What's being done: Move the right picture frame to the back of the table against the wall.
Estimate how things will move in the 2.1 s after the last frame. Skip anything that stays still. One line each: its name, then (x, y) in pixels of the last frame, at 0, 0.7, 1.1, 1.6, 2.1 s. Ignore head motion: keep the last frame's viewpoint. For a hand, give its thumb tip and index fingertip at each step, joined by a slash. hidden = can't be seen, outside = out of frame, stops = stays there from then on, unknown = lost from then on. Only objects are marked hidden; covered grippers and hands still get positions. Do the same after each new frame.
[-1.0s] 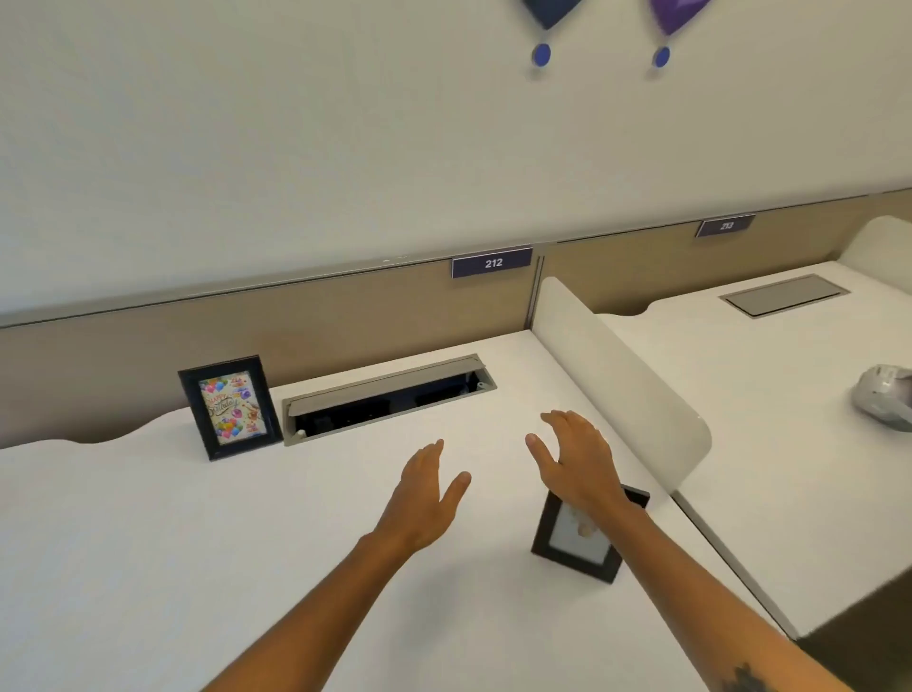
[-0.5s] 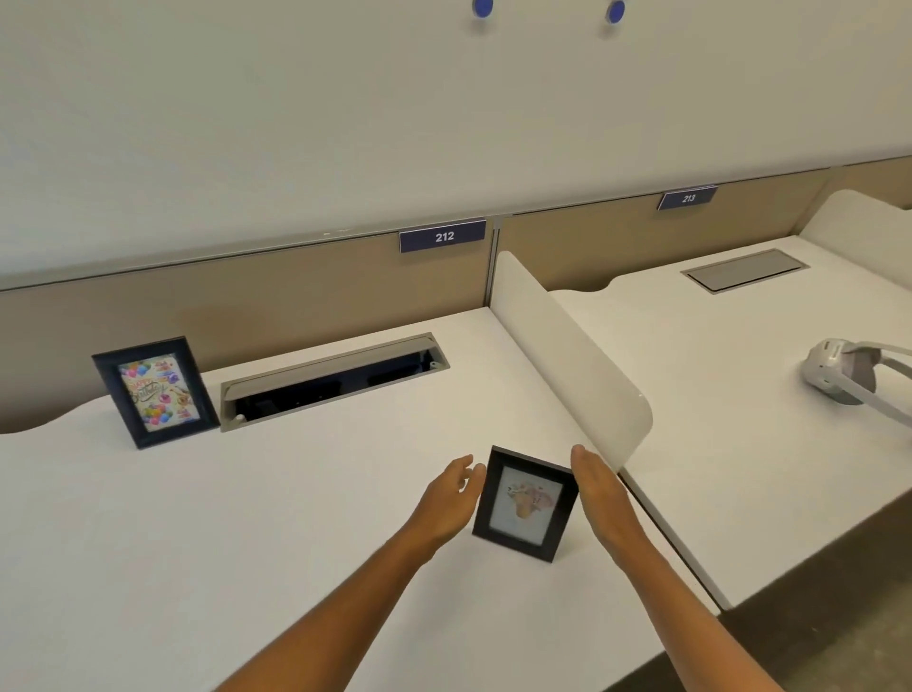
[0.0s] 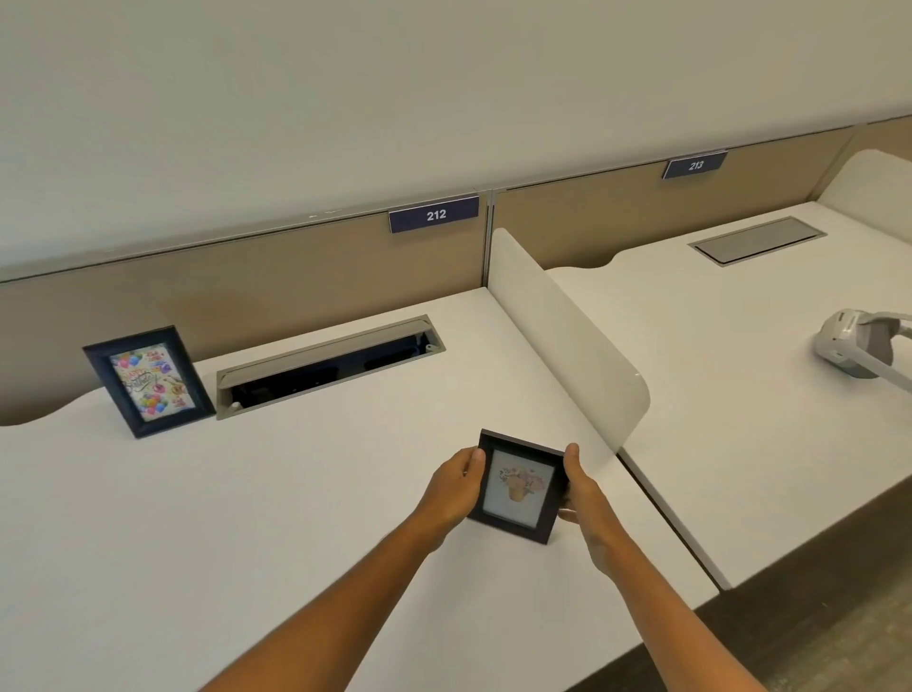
black picture frame with flower print: (517, 487) (504, 469) (488, 391) (478, 312) (473, 301)
left hand: (478, 448)/(492, 462) (462, 433)/(473, 459) (451, 357)/(463, 375) (444, 282)/(451, 304) (444, 275)/(450, 283)
right hand: (569, 443)/(530, 467) (548, 420)/(515, 447) (525, 338)/(499, 363) (508, 264)/(497, 283) (498, 257)/(496, 274)

